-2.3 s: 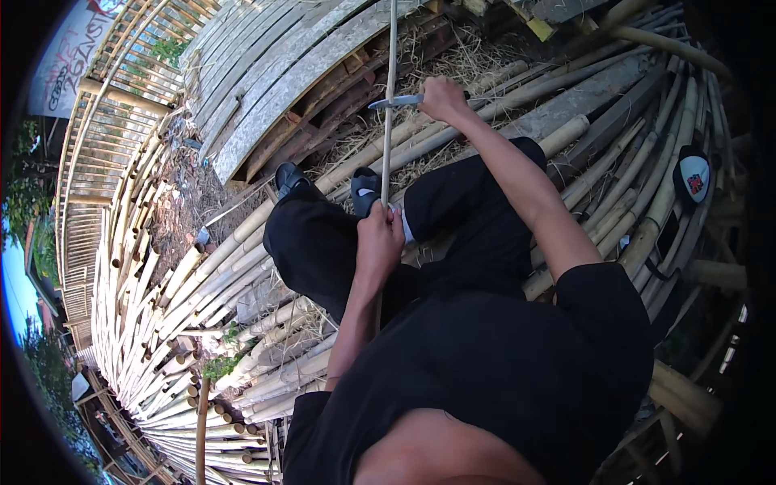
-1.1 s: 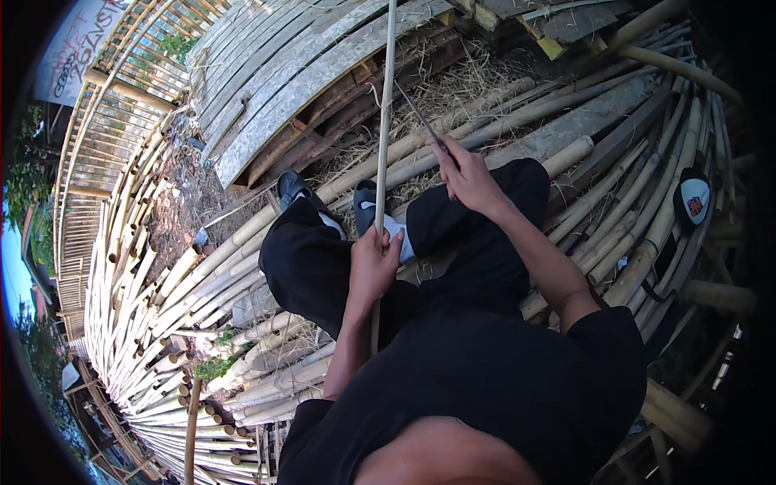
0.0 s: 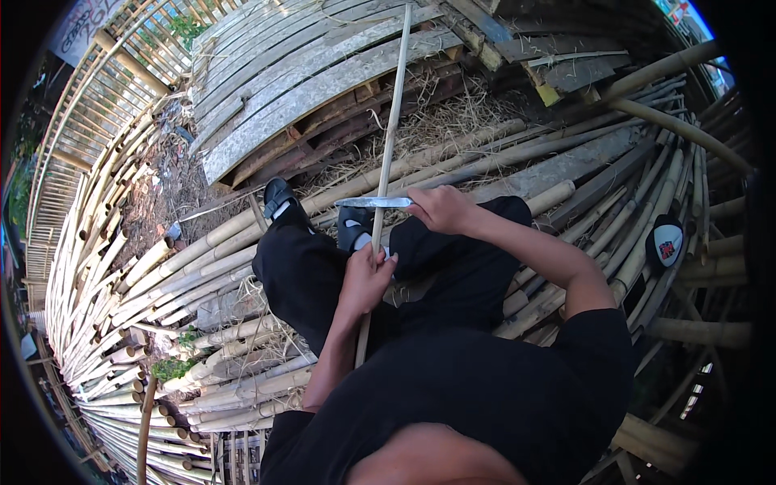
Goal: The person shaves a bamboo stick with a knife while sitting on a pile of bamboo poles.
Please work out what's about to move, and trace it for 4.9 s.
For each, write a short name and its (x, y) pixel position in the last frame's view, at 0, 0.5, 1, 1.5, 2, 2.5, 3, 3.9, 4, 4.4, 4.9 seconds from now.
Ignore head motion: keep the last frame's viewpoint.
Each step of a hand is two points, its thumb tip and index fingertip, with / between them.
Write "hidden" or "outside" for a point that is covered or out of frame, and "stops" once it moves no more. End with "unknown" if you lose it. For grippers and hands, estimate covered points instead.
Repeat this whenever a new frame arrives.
thin bamboo stick: (384, 179) (391, 188) (387, 179) (388, 182) (386, 169) (392, 182) (386, 177) (387, 168) (390, 165) (395, 156) (397, 190)
black-handled knife: (394, 202) (425, 138) (428, 145) (413, 153) (393, 178) (421, 139) (391, 203) (430, 113) (407, 158) (405, 176) (408, 179)
left hand: (397, 258)/(381, 264) (397, 256)/(382, 262) (395, 261)/(380, 265) (399, 260)/(384, 262) (399, 263)/(382, 263) (401, 262)/(383, 262) (400, 265)/(380, 263) (392, 272)/(371, 269) (395, 270)/(372, 267) stops
right hand: (410, 196)/(421, 189) (426, 161)/(438, 159) (444, 160)/(452, 161) (417, 174)/(427, 169) (410, 180)/(418, 179) (422, 160)/(431, 160) (414, 181)/(422, 177) (444, 131)/(452, 138) (428, 163)/(435, 166) (424, 170)/(432, 170) (431, 175)/(435, 174)

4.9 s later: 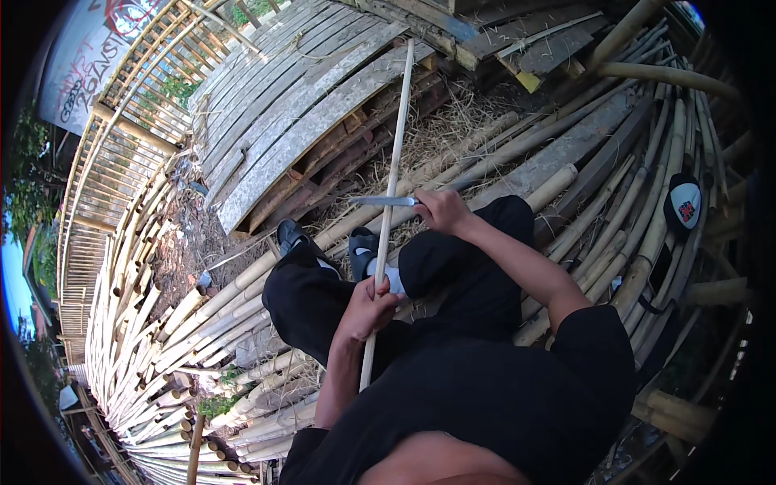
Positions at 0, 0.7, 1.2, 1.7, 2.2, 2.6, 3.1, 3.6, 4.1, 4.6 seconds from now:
thin bamboo stick: (387, 216) (381, 206) (372, 205) (376, 210) (379, 217) (379, 222) (382, 228) (380, 225) (394, 221) (405, 245)
black-handled knife: (403, 201) (406, 177) (398, 155) (383, 228) (410, 163) (404, 175) (414, 180) (456, 167) (435, 164) (474, 140)
left hand: (403, 295)/(380, 293) (375, 264)/(369, 279) (367, 253)/(362, 266) (368, 260)/(365, 272) (373, 262)/(369, 277) (377, 261)/(372, 276) (378, 264)/(373, 279) (376, 267)/(373, 282) (387, 262)/(384, 284) (372, 273)/(386, 263)
right hand: (423, 193)/(428, 191) (416, 190)/(427, 188) (407, 179)/(418, 179) (402, 212)/(413, 206) (417, 184)/(428, 180) (416, 196)/(426, 195) (433, 194)/(440, 190) (457, 177)/(455, 194) (425, 182)/(409, 199) (452, 153)/(436, 167)

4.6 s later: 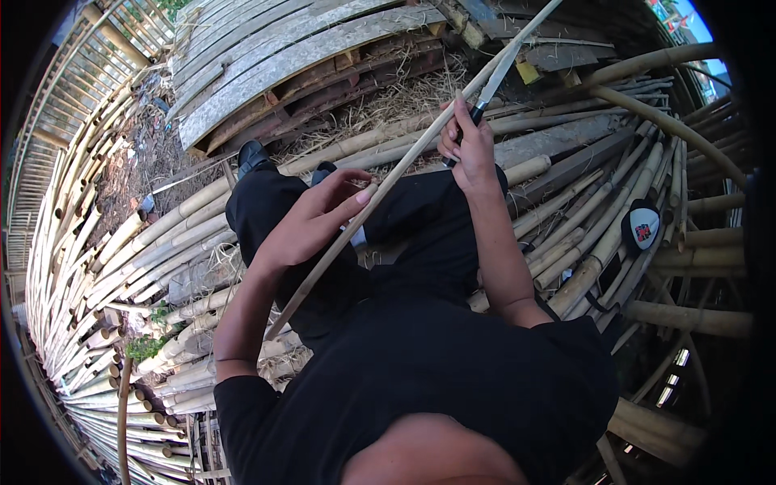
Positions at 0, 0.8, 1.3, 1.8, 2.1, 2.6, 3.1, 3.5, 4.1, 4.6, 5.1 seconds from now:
thin bamboo stick: (398, 172) (257, 31) outside (387, 106) (401, 139) (401, 168) (395, 165) (389, 168) stops
black-handled knife: (486, 95) (381, 45) (413, 57) (482, 130) (464, 130) (430, 142) (428, 132) (392, 187) (417, 148) (404, 176) (409, 147)
left hand: (363, 189)/(373, 186) (405, 98)/(387, 72) outside (328, 186)/(326, 208) (350, 230)/(352, 247) (365, 240)/(364, 249) (378, 196)/(380, 215) (379, 194)/(377, 212) (382, 194)/(377, 210) stops
right hand: (462, 100)/(442, 109) (354, 37)/(326, 46) (400, 67)/(374, 91) (483, 140)/(453, 153) (462, 143)/(442, 157) (408, 144)/(407, 159) (430, 147)/(421, 163) (407, 194)/(419, 199) (422, 162)/(434, 173) (413, 175)/(430, 185) (413, 165)/(432, 177)

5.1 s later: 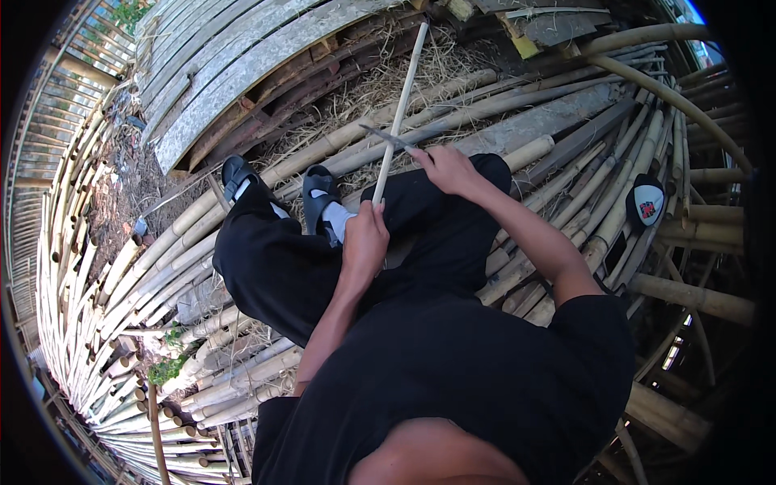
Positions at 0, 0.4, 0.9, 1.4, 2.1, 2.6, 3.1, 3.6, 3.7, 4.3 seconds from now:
thin bamboo stick: (382, 179) (382, 174) (380, 179) (381, 189) (383, 190) (383, 187) (389, 186) (407, 187) (406, 188) (392, 176)
black-handled knife: (403, 144) (411, 127) (401, 156) (449, 92) (432, 93) (425, 107) (451, 114) (444, 138) (440, 141) (440, 163)
left hand: (378, 203)/(374, 215) (376, 204)/(372, 216) (376, 211)/(372, 226) (375, 219)/(373, 239) (380, 226)/(376, 245) (378, 228)/(376, 248) (381, 225)/(379, 245) (395, 231)/(390, 240) (397, 227)/(392, 234) (384, 192)/(389, 211)
right hand: (408, 166)/(430, 173) (415, 137)/(434, 150) (414, 154)/(427, 161) (441, 109)/(451, 127) (438, 102)/(454, 123) (427, 112)/(446, 130) (447, 103)/(450, 132) (429, 139)/(415, 160) (426, 142)/(412, 163) (424, 172)/(426, 190)

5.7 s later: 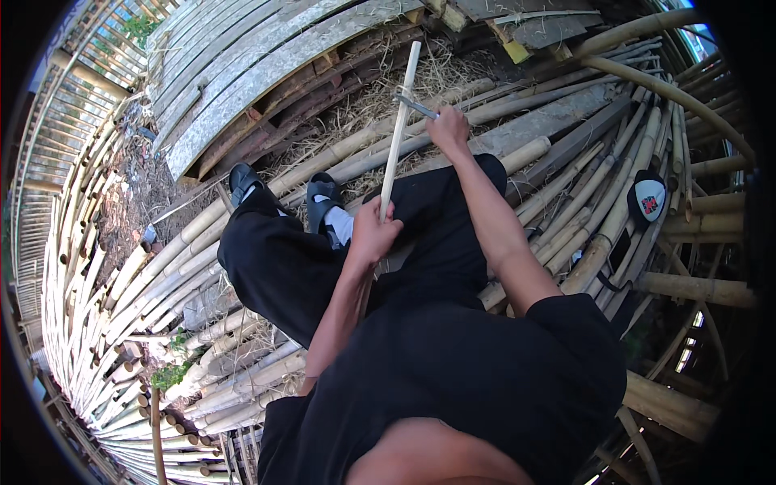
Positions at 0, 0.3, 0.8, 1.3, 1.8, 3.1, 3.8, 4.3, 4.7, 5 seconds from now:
thin bamboo stick: (388, 186) (384, 179) (387, 169) (387, 174) (387, 180) (371, 164) (374, 175) (387, 175) (389, 180) (382, 177)
black-handled knife: (426, 112) (417, 118) (417, 91) (398, 145) (404, 143) (395, 92) (395, 102) (428, 83) (448, 73) (425, 82)
left hand: (398, 222)/(389, 217) (392, 222)/(384, 214) (392, 208)/(385, 205) (380, 190)/(387, 206) (383, 196)/(385, 213) (369, 184)/(372, 201) (371, 194)/(374, 213) (385, 195)/(386, 213) (383, 198)/(384, 217) (378, 200)/(380, 217)
right hand: (430, 122)/(433, 123) (413, 143)/(421, 153) (421, 100)/(429, 102) (406, 144)/(412, 144) (417, 137)/(423, 138) (406, 109)/(416, 114) (405, 112)/(408, 130) (427, 90)/(436, 103) (446, 86)/(459, 89) (428, 94)/(436, 107)

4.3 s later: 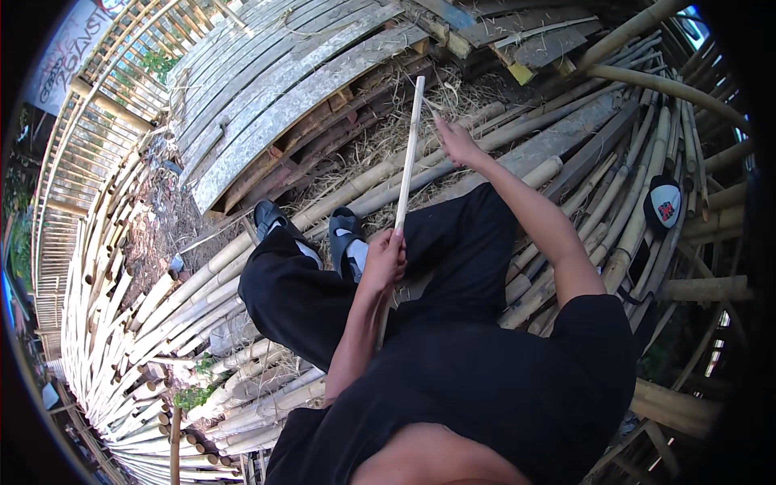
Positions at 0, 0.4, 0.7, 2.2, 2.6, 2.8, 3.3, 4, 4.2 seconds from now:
thin bamboo stick: (401, 209) (403, 213) (397, 211) (427, 210) (391, 214) (398, 216) (412, 221) (411, 200) (411, 203)
black-handled knife: (436, 115) (455, 103) (434, 114) (494, 81) (500, 96) (485, 128) (464, 110) (461, 134) (439, 152)
left hand: (401, 228)/(403, 245) (398, 231)/(401, 249) (394, 233)/(397, 249) (416, 247)/(417, 265) (386, 245)/(390, 262) (393, 245)/(396, 261) (404, 252)/(402, 269) (414, 214)/(418, 230) (415, 214)/(417, 230)
right hand: (436, 122)/(446, 134) (454, 117)/(467, 118) (437, 126)/(447, 138) (498, 98)/(505, 100) (496, 111)/(504, 124) (490, 136)/(498, 140) (442, 113)/(440, 125) (450, 145)/(466, 166) (443, 164)/(458, 170)

